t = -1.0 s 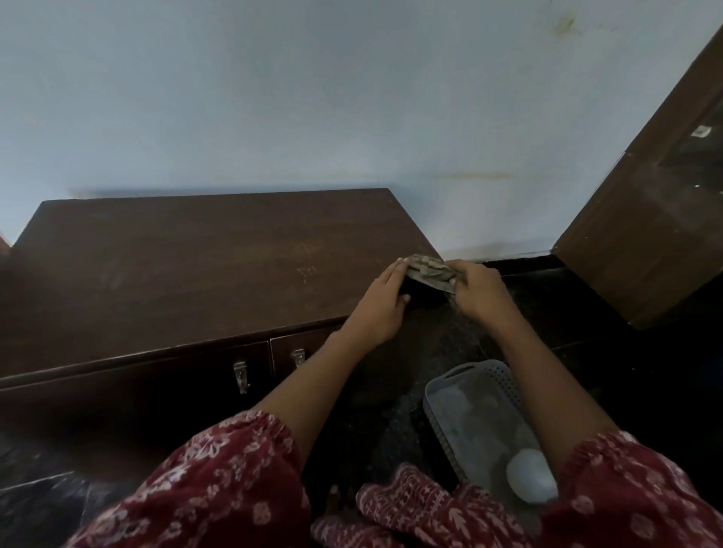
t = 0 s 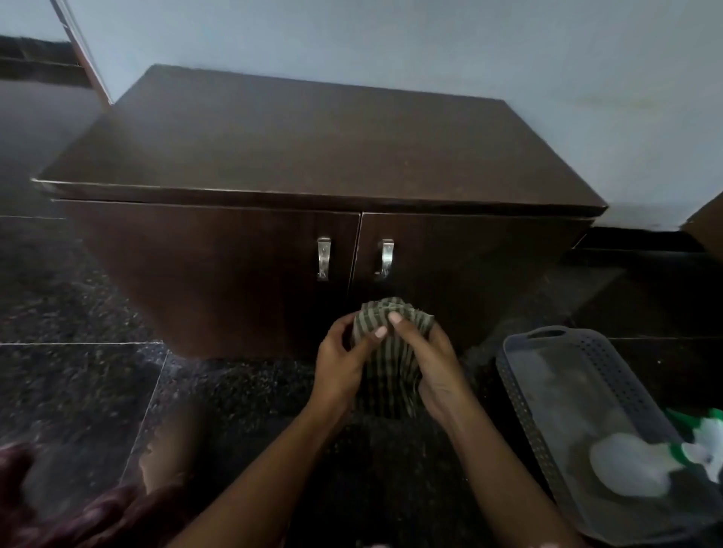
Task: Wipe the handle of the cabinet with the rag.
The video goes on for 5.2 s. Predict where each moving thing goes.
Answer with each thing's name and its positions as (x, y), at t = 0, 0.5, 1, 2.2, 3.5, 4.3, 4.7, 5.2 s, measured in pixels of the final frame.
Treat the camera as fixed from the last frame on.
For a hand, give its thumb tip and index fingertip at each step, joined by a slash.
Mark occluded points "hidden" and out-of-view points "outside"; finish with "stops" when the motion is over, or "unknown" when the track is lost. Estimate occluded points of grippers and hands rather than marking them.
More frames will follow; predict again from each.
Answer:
green striped rag: (391, 350) (387, 288) (390, 285) (390, 286) (392, 266) (385, 289) (369, 309) (331, 255)
left hand: (384, 326)/(372, 308) (376, 273)/(372, 269) (376, 271)/(372, 270) (374, 279)/(368, 275) (377, 255)/(370, 258) (372, 281)/(366, 282) (353, 298)/(349, 297) (315, 242)/(308, 245)
right hand: (390, 318)/(388, 307) (385, 276)/(392, 267) (388, 269)/(393, 268) (388, 278)/(394, 273) (390, 251)/(397, 251) (385, 278)/(392, 273) (364, 300)/(373, 289) (329, 240)/(337, 237)

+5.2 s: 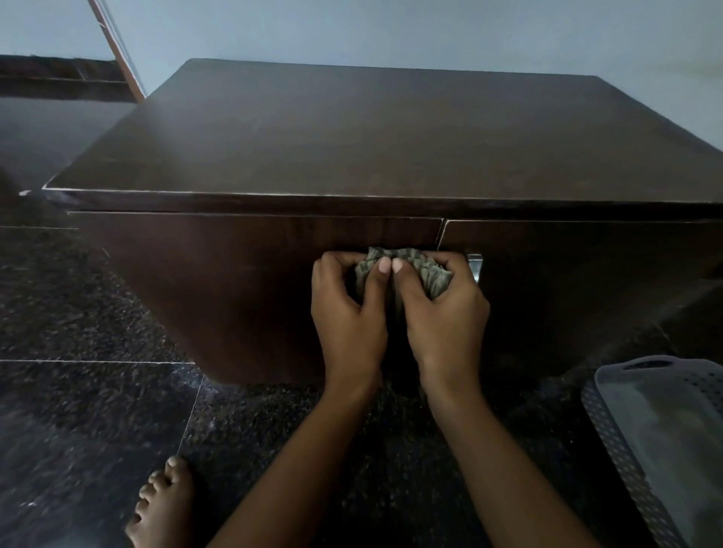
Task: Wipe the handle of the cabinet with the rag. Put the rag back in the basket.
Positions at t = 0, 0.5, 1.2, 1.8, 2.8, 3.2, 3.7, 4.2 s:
green striped rag: (402, 275) (396, 297) (388, 315) (395, 283) (389, 314) (406, 368) (549, 432) (711, 470)
left hand: (381, 259)/(373, 262) (378, 282)/(371, 285) (372, 303)/(365, 304) (380, 270)/(372, 273) (374, 305)/(365, 306) (380, 332)/(376, 333) (546, 387)/(543, 371) (701, 444)/(664, 403)
right hand: (401, 256)/(410, 252) (393, 281)/(403, 281) (391, 300)/(400, 292) (398, 268)/(406, 263) (392, 302)/(403, 290) (415, 338)/(408, 334) (594, 396)/(573, 375) outside

